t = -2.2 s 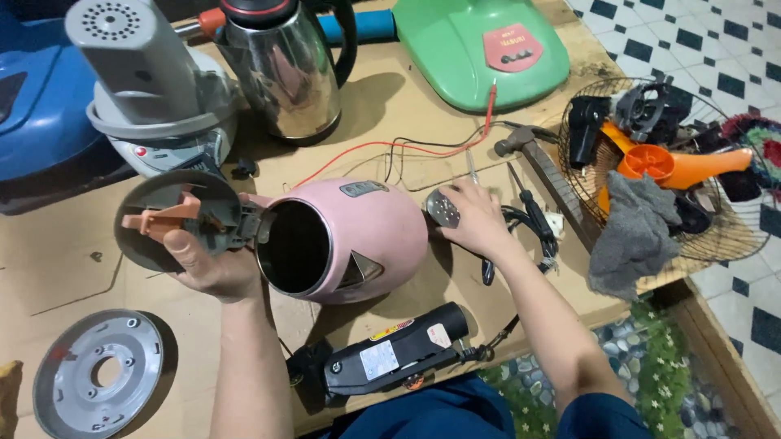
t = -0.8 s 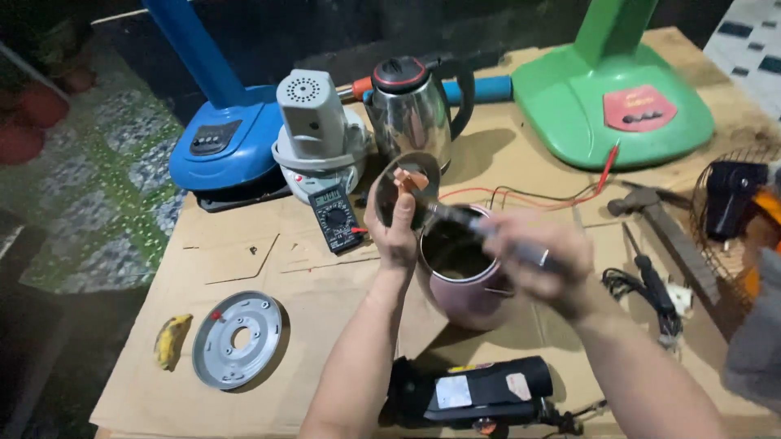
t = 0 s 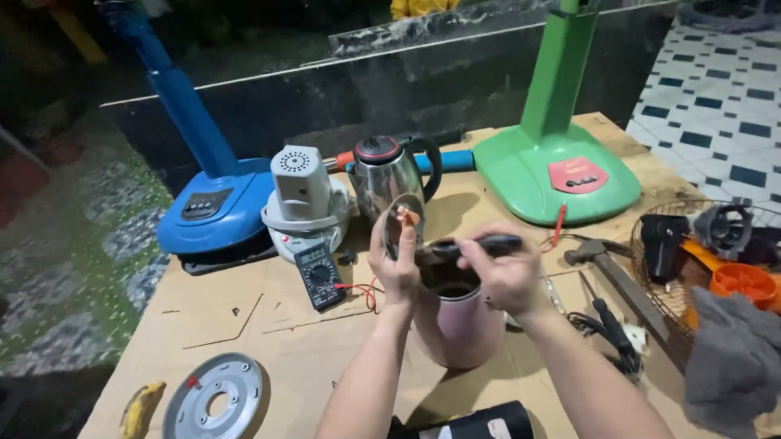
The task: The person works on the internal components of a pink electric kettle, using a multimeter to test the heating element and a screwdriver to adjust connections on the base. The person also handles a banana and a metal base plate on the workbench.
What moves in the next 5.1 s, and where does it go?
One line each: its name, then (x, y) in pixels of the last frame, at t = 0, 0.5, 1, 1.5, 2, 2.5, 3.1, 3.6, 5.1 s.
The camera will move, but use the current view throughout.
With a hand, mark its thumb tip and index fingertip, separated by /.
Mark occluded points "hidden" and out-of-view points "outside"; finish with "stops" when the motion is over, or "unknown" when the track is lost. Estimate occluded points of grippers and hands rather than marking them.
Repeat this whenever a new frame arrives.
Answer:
pink electric kettle with hinged lid: (455, 305) (452, 307) (454, 314) (454, 311) (449, 313) (450, 307) (444, 308) (446, 314) (444, 317)
small dark-handled brush: (461, 249) (469, 205) (466, 203) (441, 181) (444, 182) (477, 194) (467, 279) (459, 277) (467, 274)
left hand: (410, 224)/(395, 209) (397, 236)/(383, 219) (409, 227)/(396, 210) (425, 215)/(410, 198) (420, 212)/(408, 201) (413, 217)/(405, 203) (373, 234)/(371, 218) (393, 228)/(387, 208) (405, 216)/(408, 201)
right hand: (461, 239)/(468, 240) (480, 193)/(487, 197) (472, 194)/(481, 195) (443, 178)/(451, 187) (441, 168)/(447, 171) (480, 179)/(486, 183) (455, 274)/(465, 284) (455, 276)/(461, 272) (475, 261)/(477, 264)

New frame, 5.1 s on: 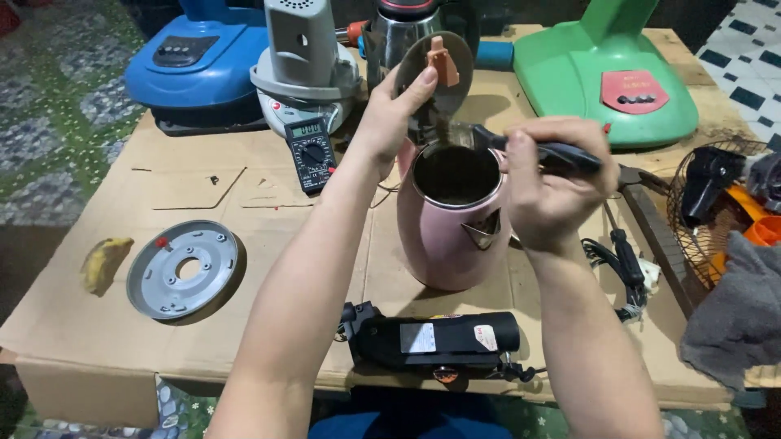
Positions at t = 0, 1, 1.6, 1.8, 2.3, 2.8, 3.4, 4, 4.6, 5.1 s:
pink electric kettle with hinged lid: (454, 213) (454, 212) (457, 206) (458, 204) (453, 212) (447, 220) (445, 221) (450, 206) (452, 205) (462, 199)
small dark-handled brush: (512, 145) (567, 56) (551, 33) (512, 71) (545, 87) (533, 88) (500, 145) (510, 133) (516, 138) (521, 136)
left hand: (434, 71)/(438, 62) (441, 71)/(446, 60) (467, 64)/(456, 52) (474, 58)/(473, 54) (450, 76)/(453, 58) (450, 73)/(449, 56) (444, 77)/(440, 63) (433, 83)/(425, 79) (446, 79)/(431, 74) (435, 69)/(427, 69)
right hand: (523, 134)/(527, 135) (586, 36)/(597, 42) (546, 37)/(565, 45) (508, 66)/(525, 70) (538, 81)/(549, 86) (515, 72)/(532, 84) (476, 133)/(494, 139) (498, 129)/(501, 129) (487, 126)/(495, 125) (508, 118)/(511, 116)

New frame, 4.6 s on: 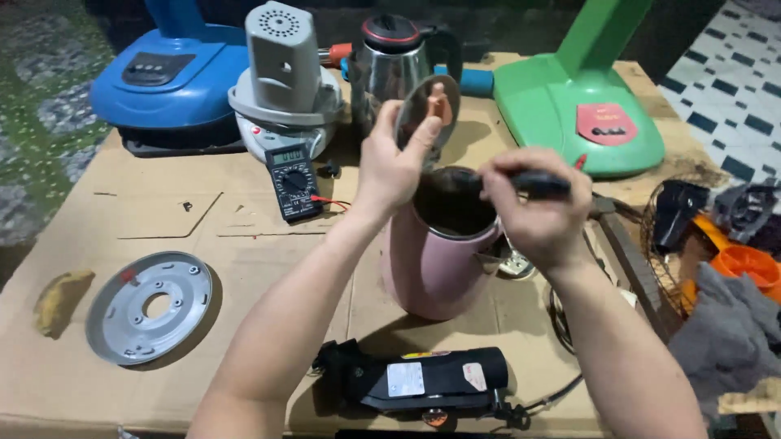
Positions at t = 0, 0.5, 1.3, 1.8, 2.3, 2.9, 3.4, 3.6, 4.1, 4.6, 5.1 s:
pink electric kettle with hinged lid: (442, 244) (452, 240) (432, 256) (423, 263) (426, 267) (423, 265) (420, 266) (417, 269) stops
small dark-handled brush: (506, 183) (515, 187) (527, 130) (516, 132) (548, 103) (573, 116) (475, 141) (475, 146) (459, 157) (456, 170) (451, 183)
left hand: (435, 119)/(420, 112) (426, 112)/(416, 109) (433, 120)/(433, 112) (437, 121)/(439, 105) (446, 120)/(445, 115) (437, 126)/(436, 114) (436, 126)/(426, 116) (436, 135)/(424, 115) stops
right hand: (477, 170)/(486, 170) (501, 168)/(505, 169) (545, 121)/(551, 124) (521, 123)/(541, 134) (564, 91)/(571, 117) (553, 112)/(531, 101) (441, 135)/(447, 102) (438, 138)/(445, 104) (437, 145)/(439, 106) (446, 164)/(439, 114) (419, 185)/(430, 119)

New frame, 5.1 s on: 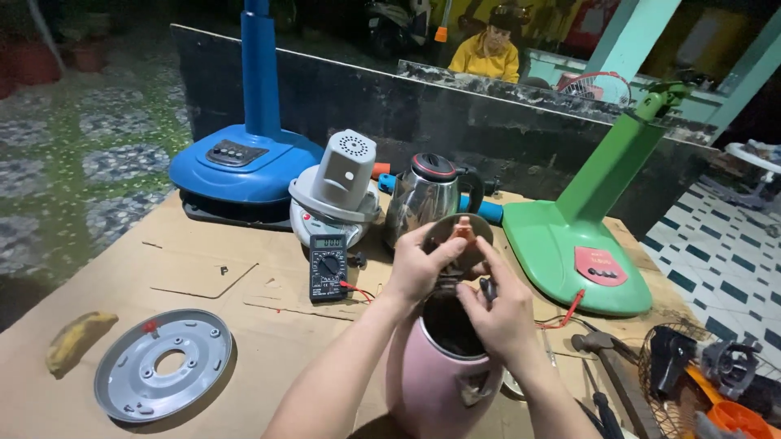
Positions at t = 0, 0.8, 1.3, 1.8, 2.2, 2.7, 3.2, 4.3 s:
pink electric kettle with hinged lid: (443, 362) (443, 369) (442, 369) (450, 369) (451, 375) (454, 374) (447, 378) (456, 375)
small dark-handled brush: (488, 290) (471, 297) (467, 299) (521, 277) (520, 257) (522, 264) (518, 265) (526, 267)
left hand: (473, 240)/(466, 230) (458, 250)/(462, 233) (455, 251)/(459, 236) (466, 259)/(466, 240) (488, 263)/(477, 252) (491, 268)/(474, 263) (487, 261)/(476, 254) (494, 263)/(486, 258)
right hand: (459, 287)/(478, 236) (445, 300)/(478, 243) (443, 301)/(475, 245) (488, 267)/(502, 245) (477, 258)/(478, 238) (483, 259)/(484, 242) (473, 261)/(482, 240) (477, 265)/(484, 250)

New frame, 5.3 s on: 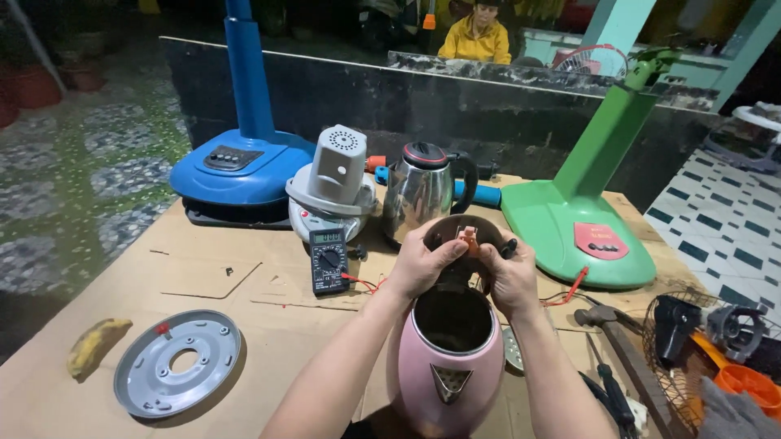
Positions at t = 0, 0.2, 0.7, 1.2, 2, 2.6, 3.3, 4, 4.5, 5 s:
pink electric kettle with hinged lid: (449, 357) (448, 355) (446, 351) (452, 357) (454, 354) (455, 356) (454, 359) (463, 343) (468, 337) (461, 313)
small dark-handled brush: (508, 250) (503, 248) (501, 251) (513, 253) (527, 247) (536, 239) (533, 247) outside (627, 424) (629, 420)
left hand: (471, 242)/(464, 229) (465, 240)/(459, 225) (472, 254)/(461, 233) (482, 251)/(474, 230) (489, 249)/(480, 221) (492, 251)/(484, 229) (490, 245)/(484, 227) (479, 242)/(469, 225) (478, 239)/(473, 229) (461, 225)/(451, 215)
right hand: (467, 235)/(473, 238) (464, 232)/(468, 235) (462, 235)/(465, 228) (479, 236)/(482, 239) (496, 235)/(501, 219) (490, 231)/(501, 232) (487, 239)/(498, 235) outside (630, 438)/(628, 425) (635, 435)/(634, 426)

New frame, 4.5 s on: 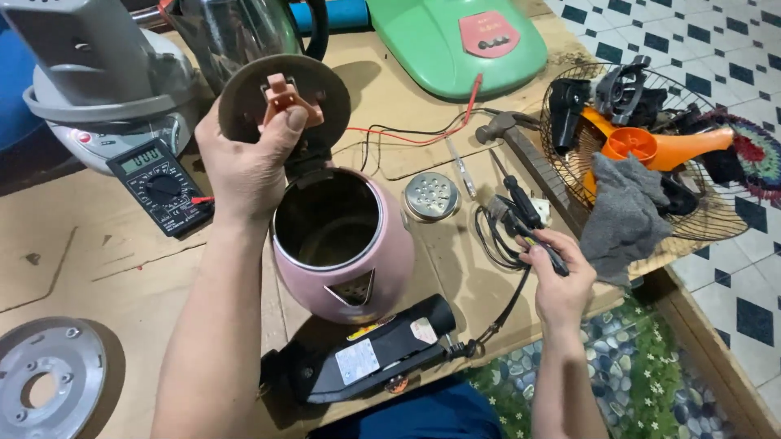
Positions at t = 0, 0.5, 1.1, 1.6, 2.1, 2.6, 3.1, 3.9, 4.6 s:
pink electric kettle with hinged lid: (343, 245) (328, 216) (314, 223) (326, 222) (325, 217) (325, 223) (331, 228) (329, 226) (320, 220)
small dark-handled brush: (531, 235) (533, 227) (545, 213) (533, 234) (524, 225) (520, 221) (523, 224) (520, 221) (519, 218)
left hand: (304, 106)/(294, 90) (275, 88)/(254, 76) (265, 84)/(267, 61) (272, 87)/(264, 72) (253, 89)/(250, 71) (252, 89)/(249, 87) (267, 91)/(256, 84) (267, 83)/(259, 82) (254, 91)/(239, 80)
right hand: (535, 247)/(532, 236) (538, 238)/(536, 230) (534, 242)/(546, 224) (561, 250)/(558, 245) (534, 256)/(535, 241) (522, 257)/(522, 245) (530, 259)/(530, 244) (527, 252)/(531, 243) (516, 234)/(517, 228)

